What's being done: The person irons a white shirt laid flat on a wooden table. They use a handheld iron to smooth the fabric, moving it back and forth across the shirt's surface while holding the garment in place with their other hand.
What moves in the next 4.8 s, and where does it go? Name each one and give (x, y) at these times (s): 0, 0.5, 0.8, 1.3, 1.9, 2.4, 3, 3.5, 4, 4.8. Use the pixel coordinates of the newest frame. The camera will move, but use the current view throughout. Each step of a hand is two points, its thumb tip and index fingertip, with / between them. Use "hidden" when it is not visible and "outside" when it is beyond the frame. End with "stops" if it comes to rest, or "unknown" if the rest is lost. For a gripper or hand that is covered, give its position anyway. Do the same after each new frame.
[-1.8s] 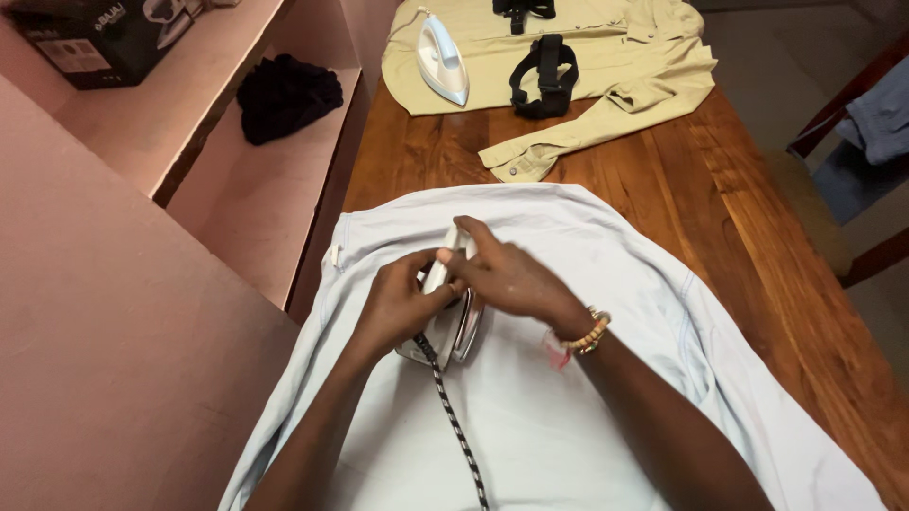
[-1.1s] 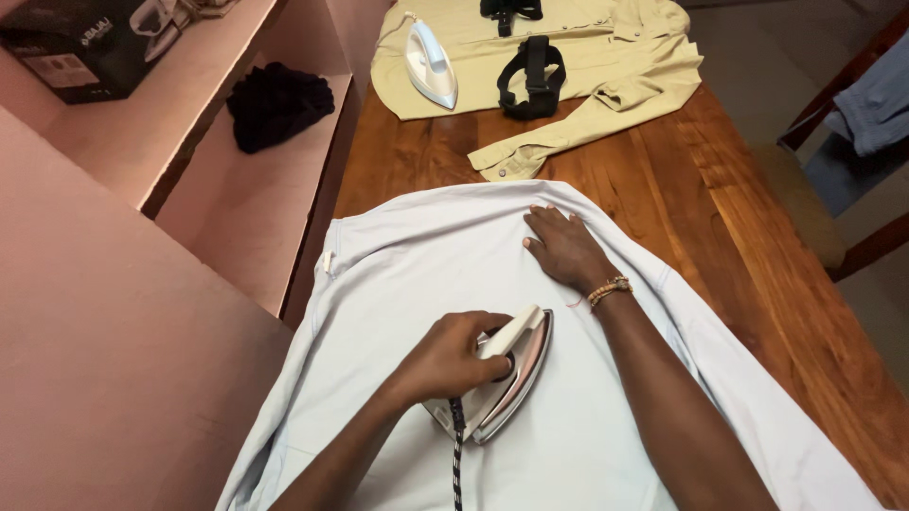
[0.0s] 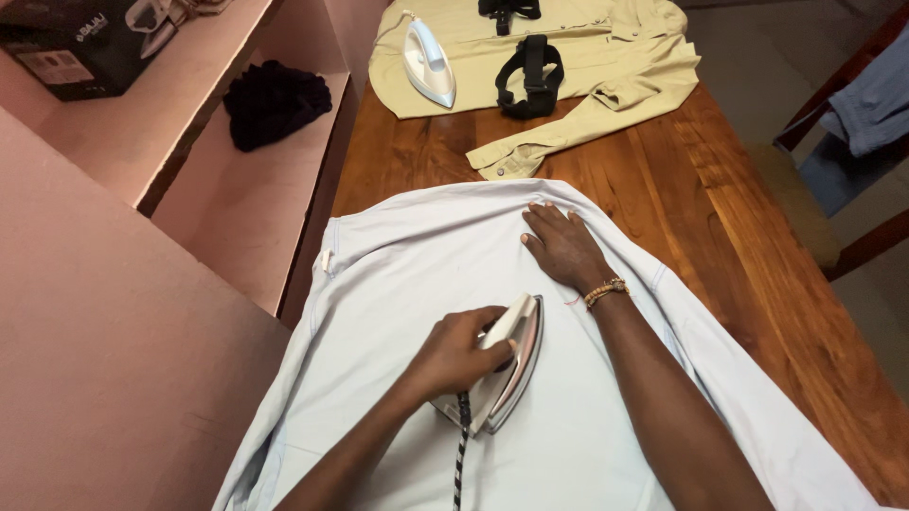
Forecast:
white and chrome iron with braided cord: (491, 363) (453, 343) (430, 329) (388, 293) (368, 286) (465, 342) (526, 448) (522, 412) (488, 362) (406, 307)
left hand: (510, 350)/(508, 315) (467, 325)/(467, 295) (443, 307)/(435, 274) (395, 267)/(391, 252) (375, 255)/(368, 239) (470, 330)/(472, 285) (537, 461)/(568, 419) (537, 408)/(551, 367) (498, 346)/(502, 308) (414, 284)/(410, 262)

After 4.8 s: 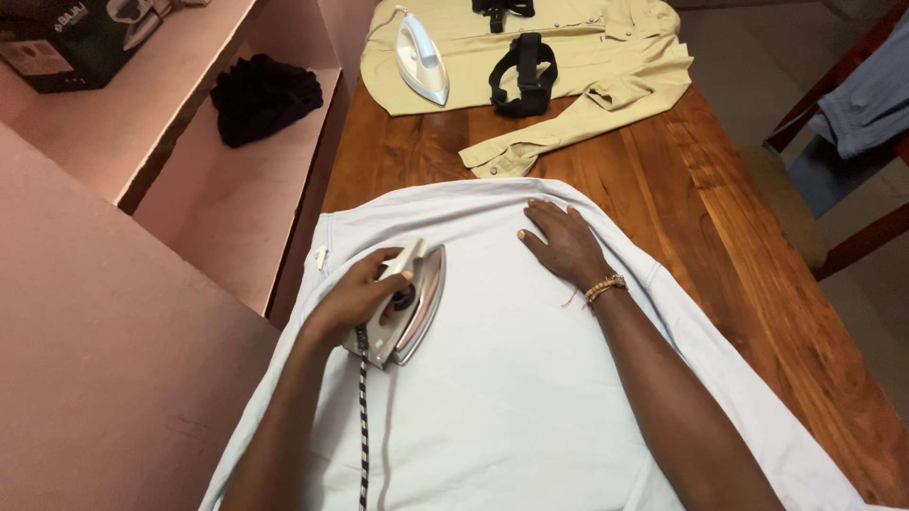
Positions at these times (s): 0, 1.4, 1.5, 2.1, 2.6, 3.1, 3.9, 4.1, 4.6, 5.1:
white and chrome iron with braided cord: (401, 302) (473, 406) (480, 420) (483, 444) (434, 370) (381, 303) (388, 300) (426, 324) (515, 381) (501, 372)
left hand: (409, 280)/(404, 257) (476, 410)/(501, 371) (475, 441)/(511, 405) (468, 454)/(507, 430) (424, 364)/(452, 343) (382, 289)/(379, 262) (392, 286)/(376, 256) (435, 310)/(421, 269) (518, 369)/(515, 312) (523, 360)/(538, 324)

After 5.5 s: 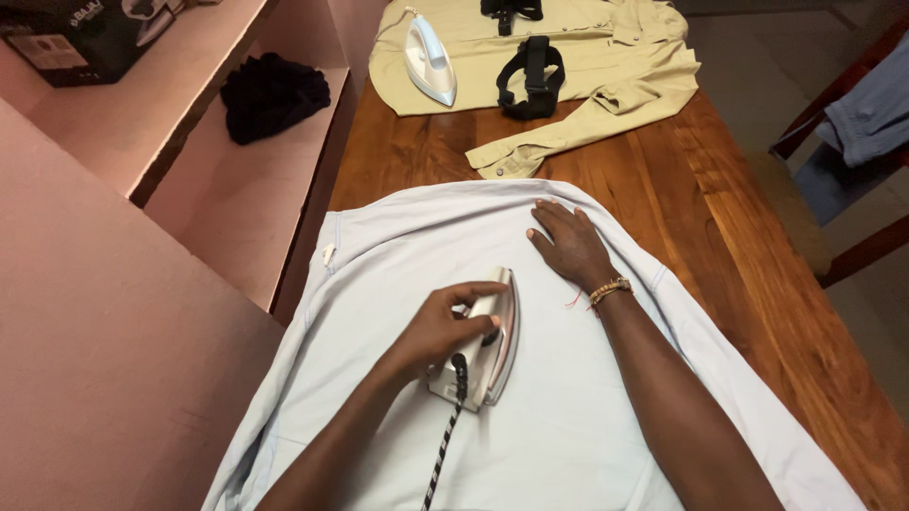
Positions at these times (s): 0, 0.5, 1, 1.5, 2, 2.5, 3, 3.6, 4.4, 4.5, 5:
white and chrome iron with braided cord: (477, 341) (432, 305) (400, 289) (439, 319) (518, 426) (513, 392) (501, 354) (495, 355) (517, 284) (525, 274) (554, 231)
left hand: (496, 324)/(502, 290) (440, 281)/(442, 251) (396, 261)/(391, 236) (443, 293)/(453, 261) (538, 410)/(570, 375) (541, 375)/(549, 336) (463, 272)/(446, 240) (391, 285)/(369, 269) (379, 284)/(367, 254) stops
right hand: (529, 233)/(534, 208) (529, 234)/(534, 210) (529, 234)/(534, 210) (528, 232)/(533, 209) (528, 234)/(532, 208) (527, 233)/(532, 208) (522, 219)/(532, 218) (482, 343)/(527, 318) (512, 261)/(529, 256) (522, 252)/(540, 252) (568, 203)/(565, 201)

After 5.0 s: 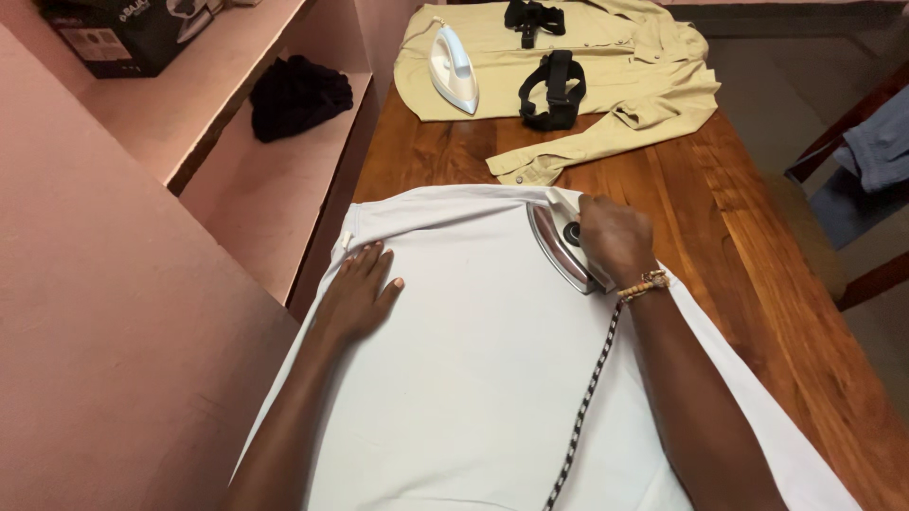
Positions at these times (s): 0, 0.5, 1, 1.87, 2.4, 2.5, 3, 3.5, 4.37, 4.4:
white and chrome iron with braided cord: (572, 241) (572, 235) (469, 319) (451, 456) (488, 354) (495, 340) (523, 300) (556, 268) (572, 256) (566, 259)
left hand: (398, 281)/(386, 251) (397, 281)/(386, 251) (401, 281)/(386, 249) (402, 283)/(386, 252) (401, 282)/(387, 252) (401, 282)/(388, 252) (401, 283)/(389, 253) (403, 285)/(411, 270) (417, 289)/(406, 258) (417, 288)/(406, 258)
right hand: (589, 214)/(585, 213) (568, 209)/(591, 207) (476, 302)/(474, 281) (460, 460)/(443, 432) (488, 348)/(485, 327) (495, 334)/(490, 312) (513, 284)/(513, 262) (550, 249)/(559, 224) (560, 237)/(574, 232) (555, 241)/(568, 234)

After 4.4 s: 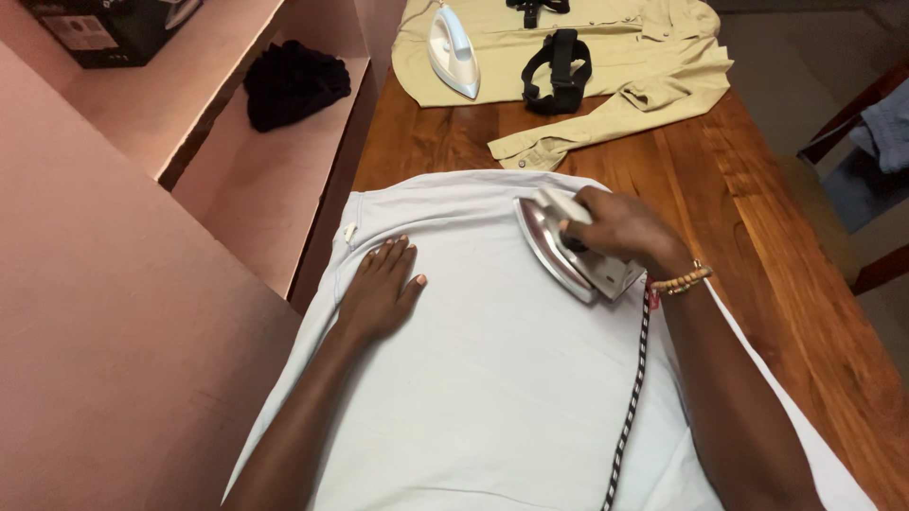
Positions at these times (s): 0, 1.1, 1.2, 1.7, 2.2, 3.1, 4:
white and chrome iron with braided cord: (574, 247) (430, 417) (429, 408) (457, 379) (469, 343) (520, 281) (590, 245)
right hand: (563, 229)/(576, 222) (437, 411)/(411, 388) (425, 405)/(412, 381) (453, 367)/(462, 358) (459, 326)/(469, 318) (495, 251)/(522, 245) (586, 218)/(603, 206)

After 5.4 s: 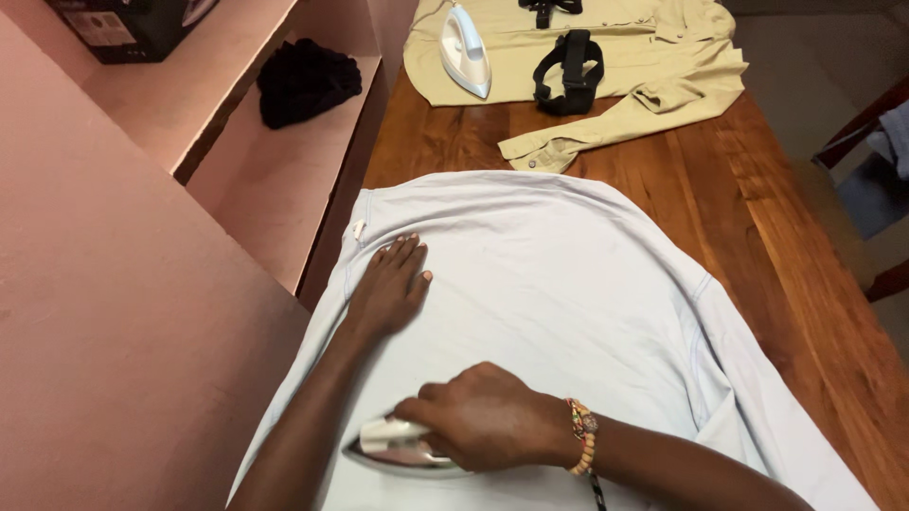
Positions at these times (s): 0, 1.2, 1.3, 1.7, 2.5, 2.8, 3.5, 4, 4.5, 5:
white and chrome iron with braided cord: (428, 444) (522, 282) (530, 274) (578, 261) (557, 259) (471, 422) (425, 474) (446, 393) (501, 316) (557, 278)
right hand: (427, 447)/(401, 415) (516, 262)/(516, 238) (524, 254)/(524, 230) (574, 241)/(577, 216) (556, 251)/(556, 223) (478, 408)/(454, 385) (432, 487)/(402, 466) (448, 392)/(424, 362) (495, 305)/(485, 284) (546, 258)/(549, 240)

